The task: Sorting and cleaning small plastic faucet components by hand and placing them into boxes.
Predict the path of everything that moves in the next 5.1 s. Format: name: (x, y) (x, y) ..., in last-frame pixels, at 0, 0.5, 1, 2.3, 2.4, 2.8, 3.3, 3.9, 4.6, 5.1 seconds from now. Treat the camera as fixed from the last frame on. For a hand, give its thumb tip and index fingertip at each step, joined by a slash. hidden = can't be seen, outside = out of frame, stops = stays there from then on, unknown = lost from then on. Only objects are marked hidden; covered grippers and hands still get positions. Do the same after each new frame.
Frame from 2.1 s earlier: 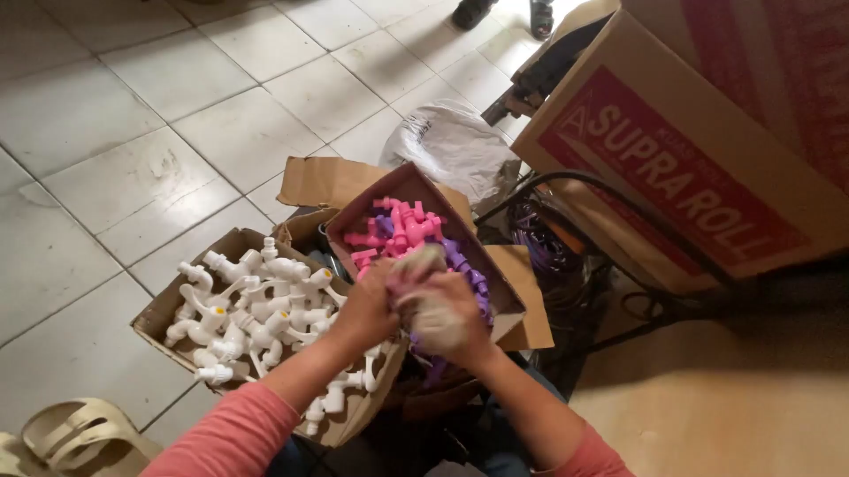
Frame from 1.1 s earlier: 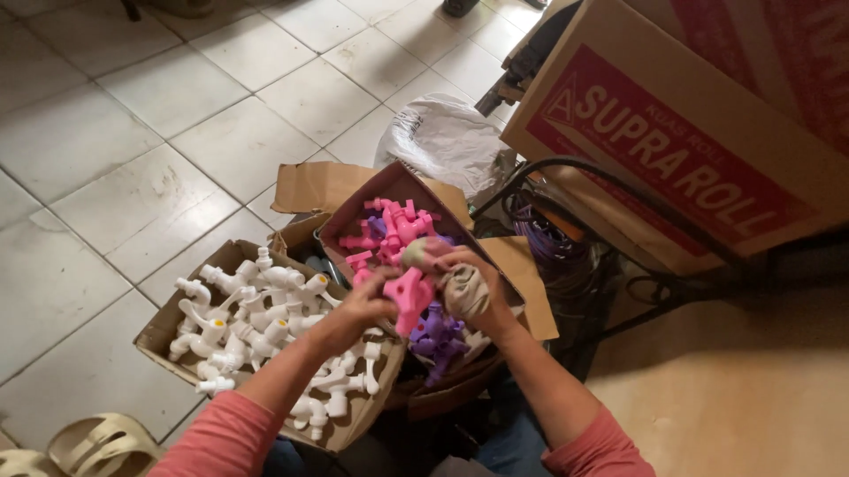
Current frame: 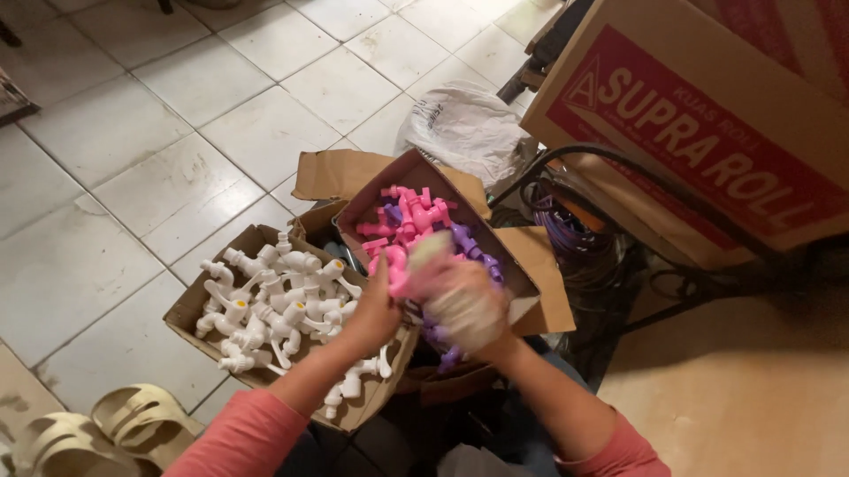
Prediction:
pink and beige cleaning cloth: (448, 291) (462, 279) (458, 272) (428, 288) (428, 290) (411, 280) (449, 262) (425, 282) (452, 289) (437, 312)
pink plastic faucet: (395, 270) (418, 276) (426, 277) (398, 249) (394, 243) (416, 241) (427, 267) (418, 249) (433, 299) (412, 325)
left hand: (400, 301)/(390, 247) (386, 318)/(384, 249) (396, 313)/(394, 257) (361, 268)/(366, 259) (337, 248)/(353, 249) (349, 239)/(384, 224) (366, 256)/(400, 254) (377, 249)/(402, 250) (363, 281)/(417, 295) (379, 278)/(411, 284)
right hand: (414, 321)/(405, 295) (458, 298)/(443, 273) (452, 289)/(450, 265) (414, 304)/(411, 283) (414, 307)/(409, 286) (400, 301)/(405, 284) (437, 272)/(436, 251) (419, 308)/(409, 292) (461, 285)/(434, 271) (427, 330)/(415, 299)

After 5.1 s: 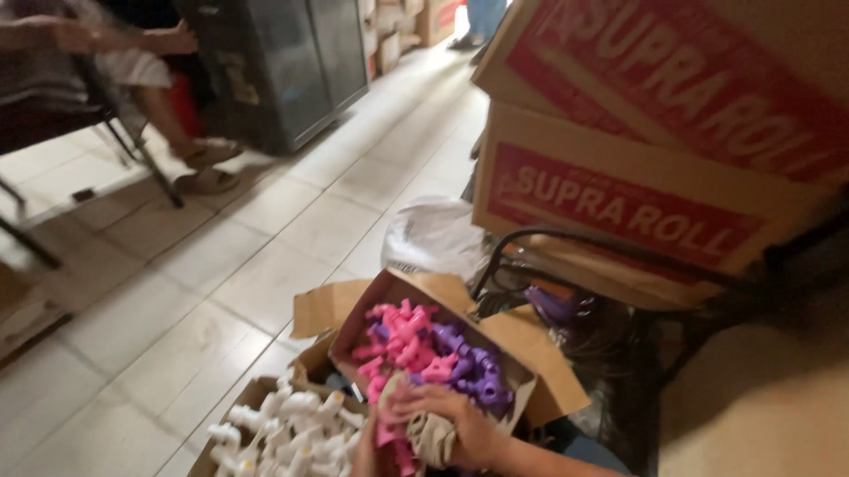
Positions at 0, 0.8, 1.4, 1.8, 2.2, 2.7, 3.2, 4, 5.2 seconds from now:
pink and beige cleaning cloth: (419, 424) (416, 416) (429, 402) (425, 455) outside outside (453, 398) (454, 358) (437, 401)
pink plastic faucet: (395, 444) (377, 397) (381, 417) (370, 396) (422, 345) (415, 354) stops
pink plastic faucet: hidden (337, 373) (337, 373) (337, 373) (337, 373) (382, 370) (354, 359) (366, 390) (353, 376)
left hand: (374, 400)/(408, 398) (340, 383)/(371, 356) (347, 399)/(401, 397) (340, 388)/(370, 379) (411, 339)/(424, 342) (382, 362)/(381, 359) (346, 367)/(338, 358) (356, 355)/(370, 354) (367, 452)/(353, 419)
right hand: (412, 446)/(396, 415) (403, 440)/(390, 405) (425, 423)/(403, 390) outside/(389, 460) outside outside (452, 416)/(442, 391) (427, 382)/(420, 364) (427, 421)/(417, 389)

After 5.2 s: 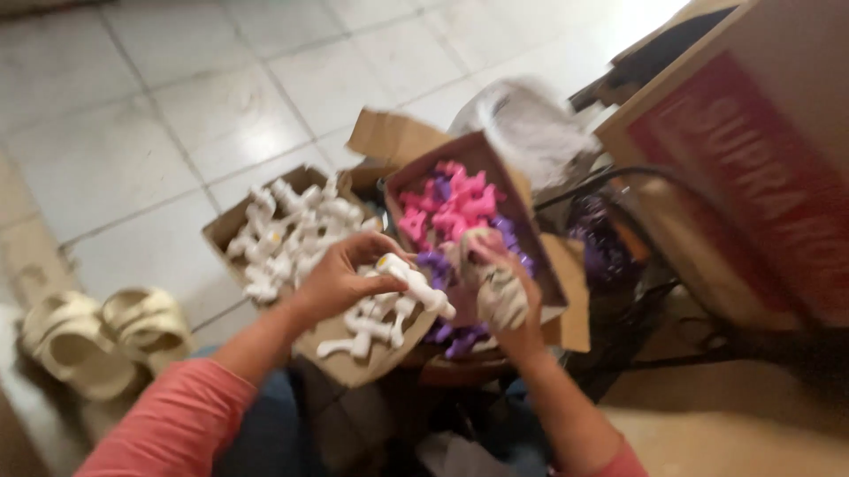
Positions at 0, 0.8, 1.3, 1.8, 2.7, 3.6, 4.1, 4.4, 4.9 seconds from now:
pink and beige cleaning cloth: (491, 281) (436, 349) (464, 309) (447, 248) (436, 206) (442, 252) (435, 228) (411, 237) (410, 212)
white faucet with yellow dot: (413, 284) (420, 280) (411, 277) (409, 215) (383, 214) (382, 211) (400, 224) (389, 207) (393, 226)
left hand: (411, 289)/(407, 253) (379, 254)/(435, 236) (409, 280)/(421, 234) (404, 210)/(376, 168) (357, 189)/(390, 215) (364, 188)/(392, 214) (385, 199)/(409, 210) (378, 192)/(409, 206) (383, 198)/(406, 200)
right hand: (471, 292)/(478, 261) (431, 347)/(432, 331) (462, 273)/(468, 299) (414, 252)/(443, 243) (415, 230)/(420, 202) (468, 247)/(462, 219) (430, 226)/(416, 204) (412, 239)/(396, 210) (408, 236)/(391, 215)

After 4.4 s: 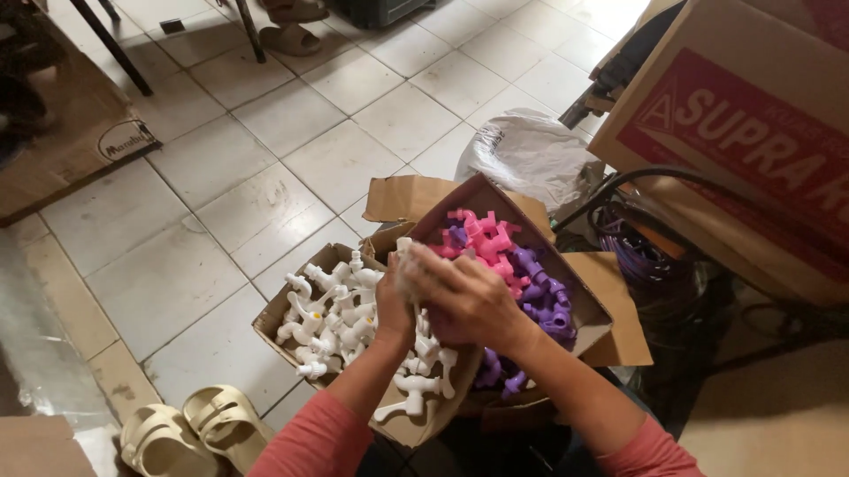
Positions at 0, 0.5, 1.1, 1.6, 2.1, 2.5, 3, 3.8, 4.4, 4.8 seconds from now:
pink and beige cleaning cloth: (427, 291) (420, 270) (437, 282) (439, 270) (459, 265) (450, 265) (430, 306) (435, 310) (435, 295) (436, 303)
white faucet with yellow dot: (407, 265) (416, 281) (428, 296) (441, 305) (421, 291) (430, 285) (405, 274) (392, 275) (401, 276) (411, 270)
left hand: (394, 254)/(425, 259) (400, 258)/(423, 254) (418, 275)/(442, 273) (429, 287)/(438, 281) (439, 287)/(430, 270) (422, 279)/(427, 276) (407, 277)/(405, 270) (401, 266)/(411, 251) (396, 261)/(416, 262) (394, 263)/(410, 261)
right hand: (430, 293)/(408, 271) (423, 292)/(404, 277) (436, 295)/(420, 280) (437, 284)/(427, 263) (463, 269)/(444, 258) (465, 277)/(444, 267) (425, 343)/(404, 325) (449, 310)/(425, 296) (453, 304)/(425, 281) (447, 314)/(423, 297)

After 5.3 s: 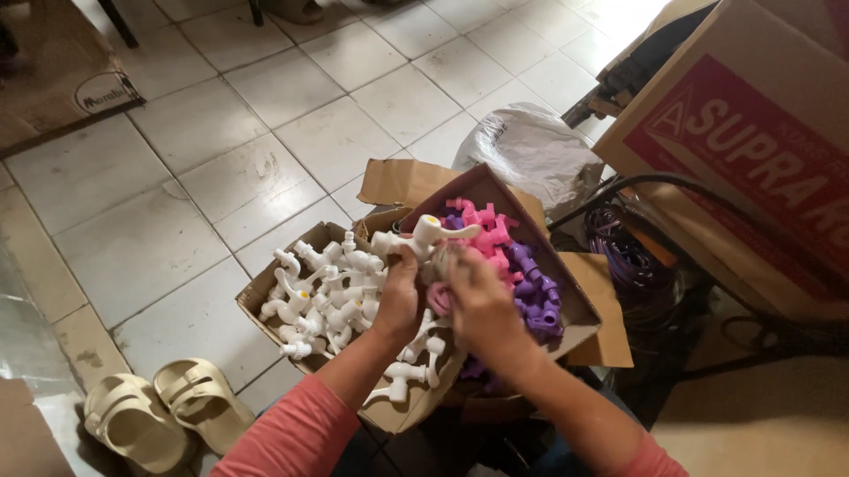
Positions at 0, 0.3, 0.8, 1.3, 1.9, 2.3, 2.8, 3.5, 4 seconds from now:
pink and beige cleaning cloth: (443, 278) (443, 298) (431, 281) (452, 322) (446, 325) (449, 292) (488, 311) (461, 316) (466, 322)
white faucet with yellow dot: (419, 240) (427, 248) (431, 241) (449, 242) (448, 251) (443, 244) (442, 254) (380, 299) (379, 281)
left hand: (414, 245)/(434, 235) (384, 248)/(438, 241) (372, 253)/(434, 227) (408, 243)/(423, 235) (429, 250)/(423, 234) (429, 247)/(433, 235) (435, 265)/(402, 239) (378, 325)/(381, 296) (343, 307)/(343, 301)
right hand: (458, 288)/(440, 262) (453, 281)/(438, 253) (439, 303)/(422, 279) (456, 314)/(438, 291) (441, 336)/(428, 325) (445, 302)/(436, 290) (498, 322)/(500, 314) (490, 319)/(470, 302) (493, 320)/(473, 306)

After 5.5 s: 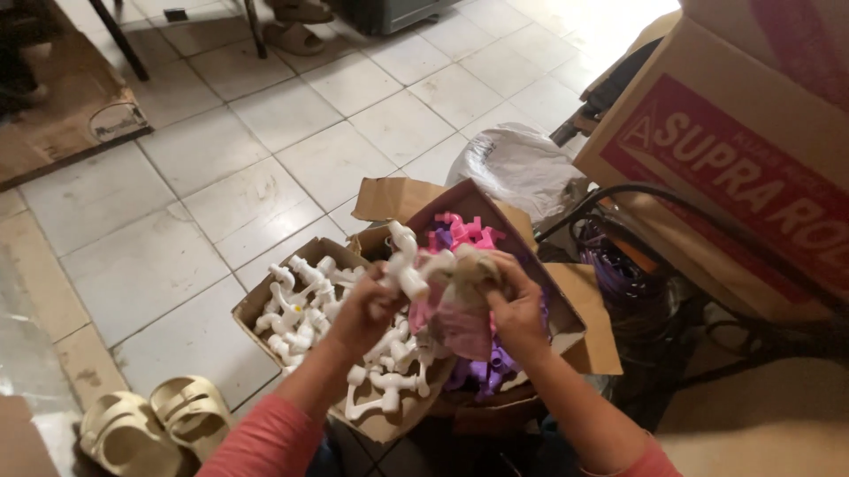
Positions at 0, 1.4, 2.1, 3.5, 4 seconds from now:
pink and beige cleaning cloth: (459, 298) (458, 295) (450, 288) (425, 301) (419, 305)
white faucet with yellow dot: (403, 265) (427, 302) (447, 334) (423, 281) (408, 264)
left hand: (399, 292)/(397, 268) (426, 335)/(439, 303) (430, 347)/(431, 340) (423, 314)/(426, 295) (416, 314)/(415, 290)
right hand: (481, 290)/(470, 269) (472, 285)/(454, 270) (495, 291)/(457, 287) (425, 308)/(414, 296) (425, 318)/(411, 303)

